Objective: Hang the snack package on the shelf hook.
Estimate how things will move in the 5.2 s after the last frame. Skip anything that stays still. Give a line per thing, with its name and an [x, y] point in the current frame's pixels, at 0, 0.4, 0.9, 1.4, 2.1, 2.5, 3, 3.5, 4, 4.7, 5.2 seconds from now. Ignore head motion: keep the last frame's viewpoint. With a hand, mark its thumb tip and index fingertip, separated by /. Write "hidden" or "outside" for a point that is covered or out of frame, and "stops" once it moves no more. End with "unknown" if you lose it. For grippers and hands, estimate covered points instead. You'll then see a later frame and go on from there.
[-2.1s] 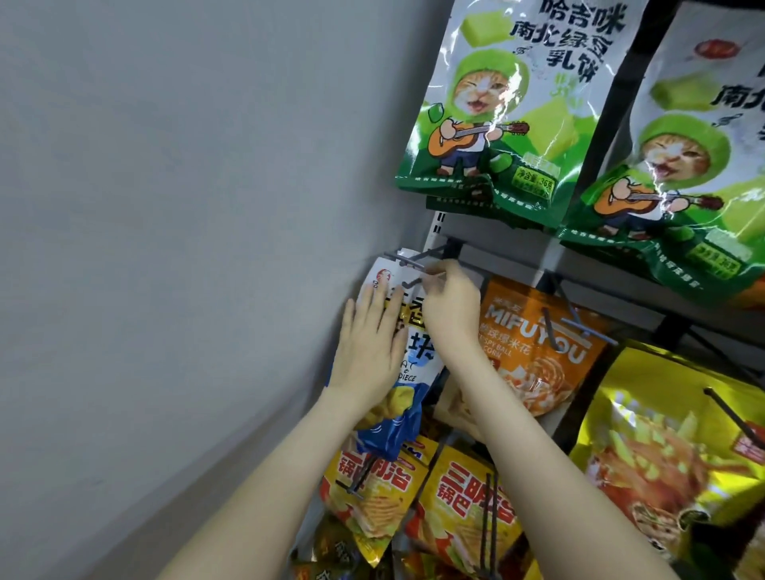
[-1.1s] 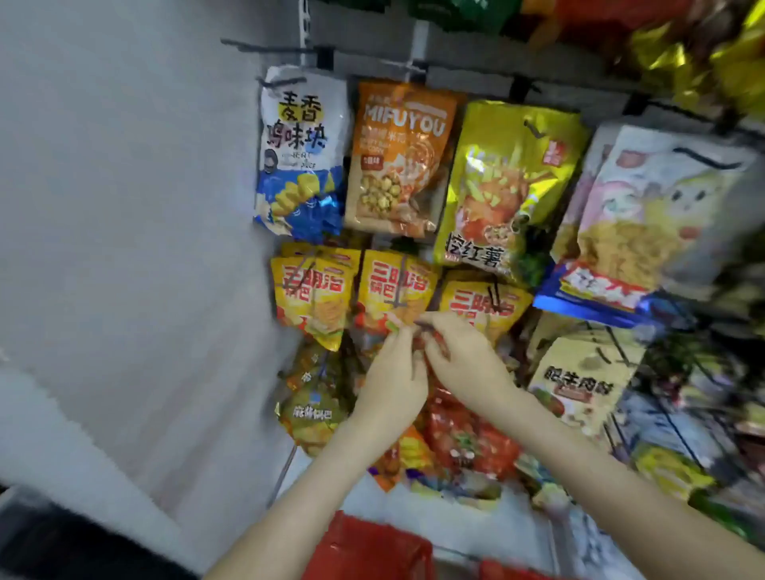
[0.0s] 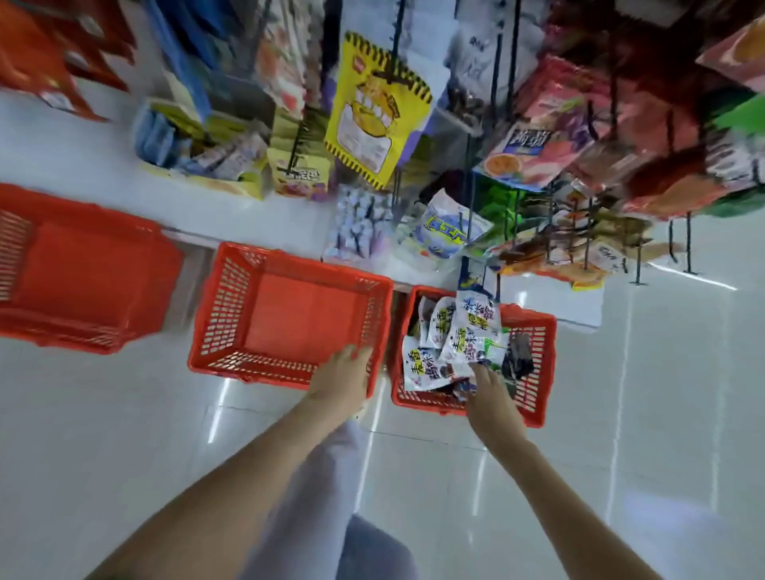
green and white chicken snack bag: [475, 316] [475, 316] [475, 316] [488, 297] [393, 454] outside hidden hidden hidden hidden hidden
bunch of green and blue chicken snack bags: [452, 337] [452, 337] [463, 335] [481, 341] outside hidden hidden hidden hidden hidden hidden
left hand: [361, 375]/[370, 345] [410, 364]/[404, 348] [452, 335]/[424, 332] [471, 342]/[468, 360] [369, 495]/[371, 560] unknown
right hand: [475, 394]/[472, 364] [481, 344]/[486, 313] [494, 347]/[484, 326] [509, 319]/[503, 308] [392, 486]/[362, 486] unknown

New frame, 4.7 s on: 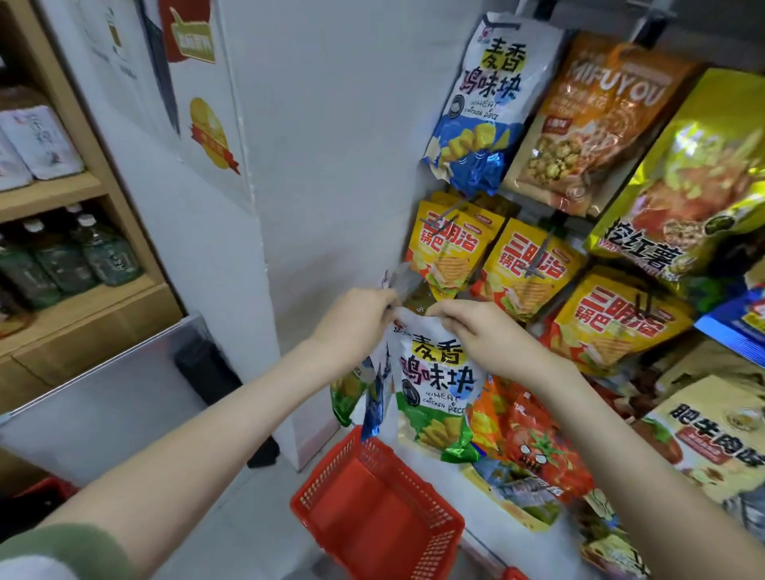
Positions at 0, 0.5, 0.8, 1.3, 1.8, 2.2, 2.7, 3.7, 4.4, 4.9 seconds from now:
green and white chicken snack bag: [436, 383] [440, 322] [449, 311] [458, 193] [443, 88] [442, 80] [462, 89] [455, 43] stops
bunch of green and blue chicken snack bags: [365, 377] [380, 320] [396, 288] [361, 232] [377, 194] [384, 177] [401, 170] [438, 223] [453, 252] [462, 251]
left hand: [390, 306]/[392, 310] [415, 255]/[422, 263] [409, 236]/[419, 208] [388, 131]/[390, 111] [387, 74]/[391, 60] [403, 75]/[403, 69] [427, 84]/[429, 73] [445, 139]/[439, 143] [454, 177]/[455, 163] [448, 171]/[464, 172]
right hand: [443, 315]/[423, 314] [469, 313]/[459, 290] [471, 261]/[479, 267] [515, 125]/[510, 137] [496, 6]/[492, 19] [487, 0]/[481, 13] [517, 20]/[522, 10] [474, 148]/[471, 155] [505, 180]/[494, 179] [498, 173]/[504, 181]

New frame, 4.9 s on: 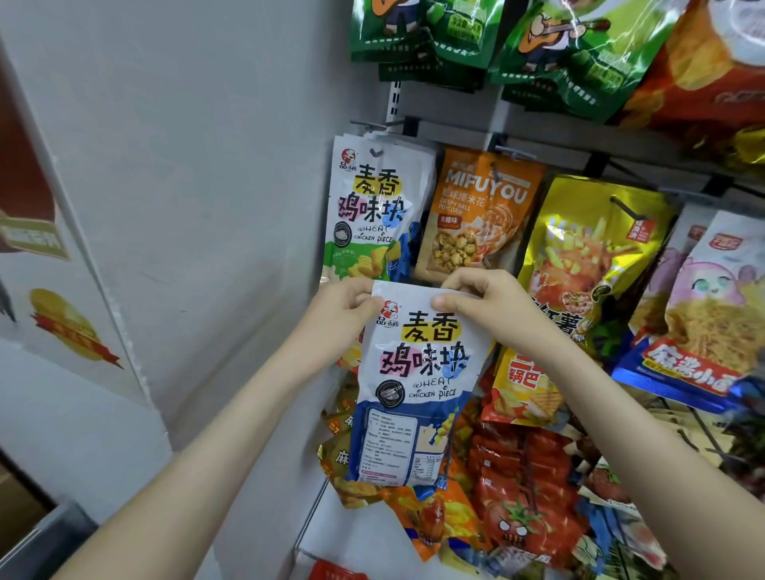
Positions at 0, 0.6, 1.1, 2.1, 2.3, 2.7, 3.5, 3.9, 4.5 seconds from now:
bunch of green and blue chicken snack bags: [416, 383] [400, 394] [378, 352] [398, 380] [395, 346] [383, 327] [370, 242] [364, 237] [369, 225]
left hand: [378, 299]/[396, 300] [374, 287]/[373, 303] [375, 267]/[373, 290] [399, 283]/[391, 293] [397, 267]/[388, 276] [392, 235]/[382, 236] [361, 143]/[348, 138] [366, 196]/[361, 165] [369, 187]/[366, 157]
right hand: [429, 297]/[438, 305] [430, 297]/[416, 307] [419, 262]/[425, 287] [428, 285]/[411, 284] [409, 270]/[401, 270] [393, 239]/[390, 240] [383, 144]/[379, 146] [391, 180]/[390, 157] [381, 203]/[387, 177]

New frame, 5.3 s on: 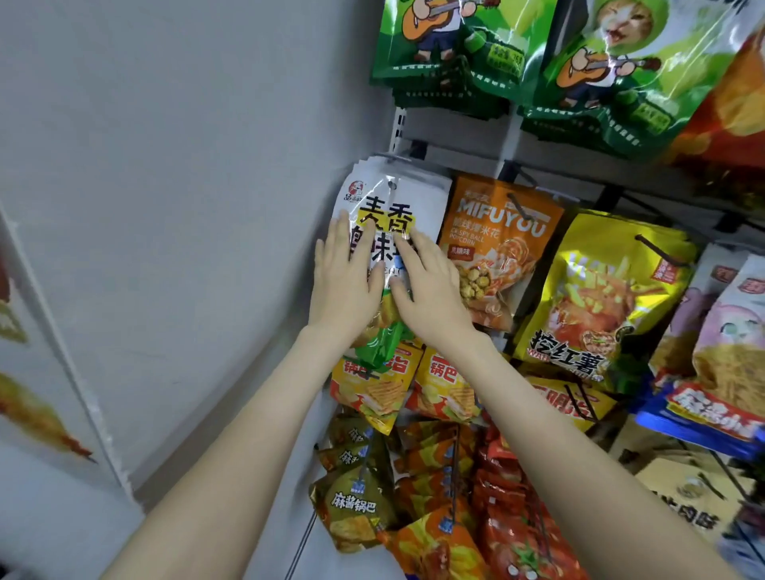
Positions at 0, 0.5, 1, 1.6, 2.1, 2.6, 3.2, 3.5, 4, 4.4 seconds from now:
bunch of green and blue chicken snack bags: [382, 263] [414, 377] stops
left hand: [376, 261]/[365, 224] [402, 338]/[393, 294] outside outside outside outside outside outside outside unknown
right hand: [397, 272]/[399, 232] [437, 347]/[434, 304] outside outside outside outside outside outside outside unknown

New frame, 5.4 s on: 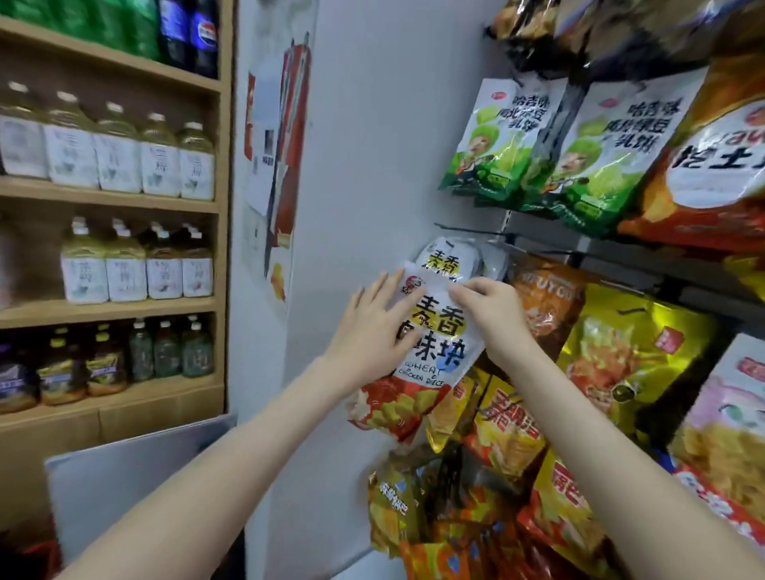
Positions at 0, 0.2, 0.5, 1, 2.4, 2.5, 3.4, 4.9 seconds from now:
red and white chicken snack bag: [418, 356] [414, 313] [419, 282] [429, 293] [424, 281] [418, 282] hidden hidden
left hand: [425, 324]/[425, 278] [429, 288]/[427, 254] [442, 270]/[445, 241] [450, 268]/[450, 241] [440, 267]/[448, 251] [440, 268]/[445, 251] outside unknown
right hand: [449, 284]/[445, 293] [443, 263]/[441, 267] [456, 244]/[453, 251] [463, 242]/[465, 242] [448, 278]/[456, 257] [447, 283]/[453, 261] outside unknown

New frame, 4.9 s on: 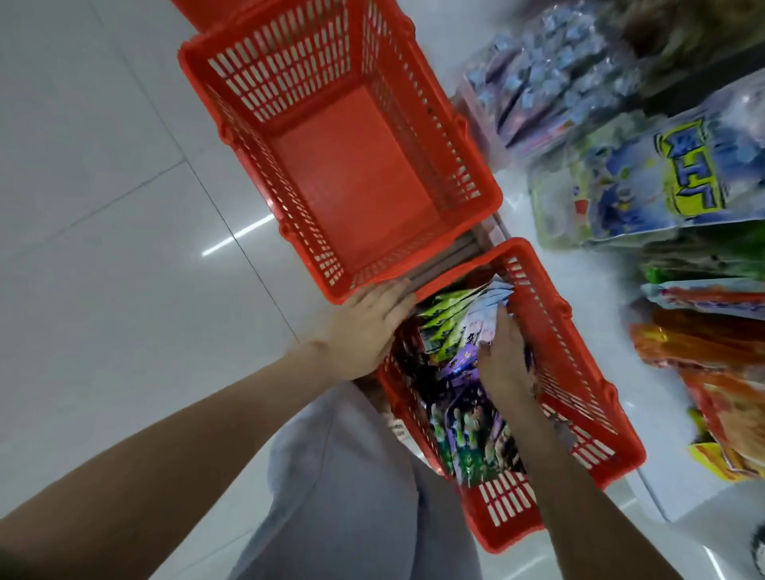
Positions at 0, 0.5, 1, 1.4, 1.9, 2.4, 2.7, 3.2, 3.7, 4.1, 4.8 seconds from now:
bunch of pastel fruit candy bags: [466, 317] [467, 309] outside hidden hidden hidden hidden hidden hidden hidden hidden
left hand: [385, 339]/[403, 301] [398, 331]/[423, 292] outside/[735, 140] unknown
right hand: [483, 341]/[503, 302] [488, 319]/[485, 307] outside unknown

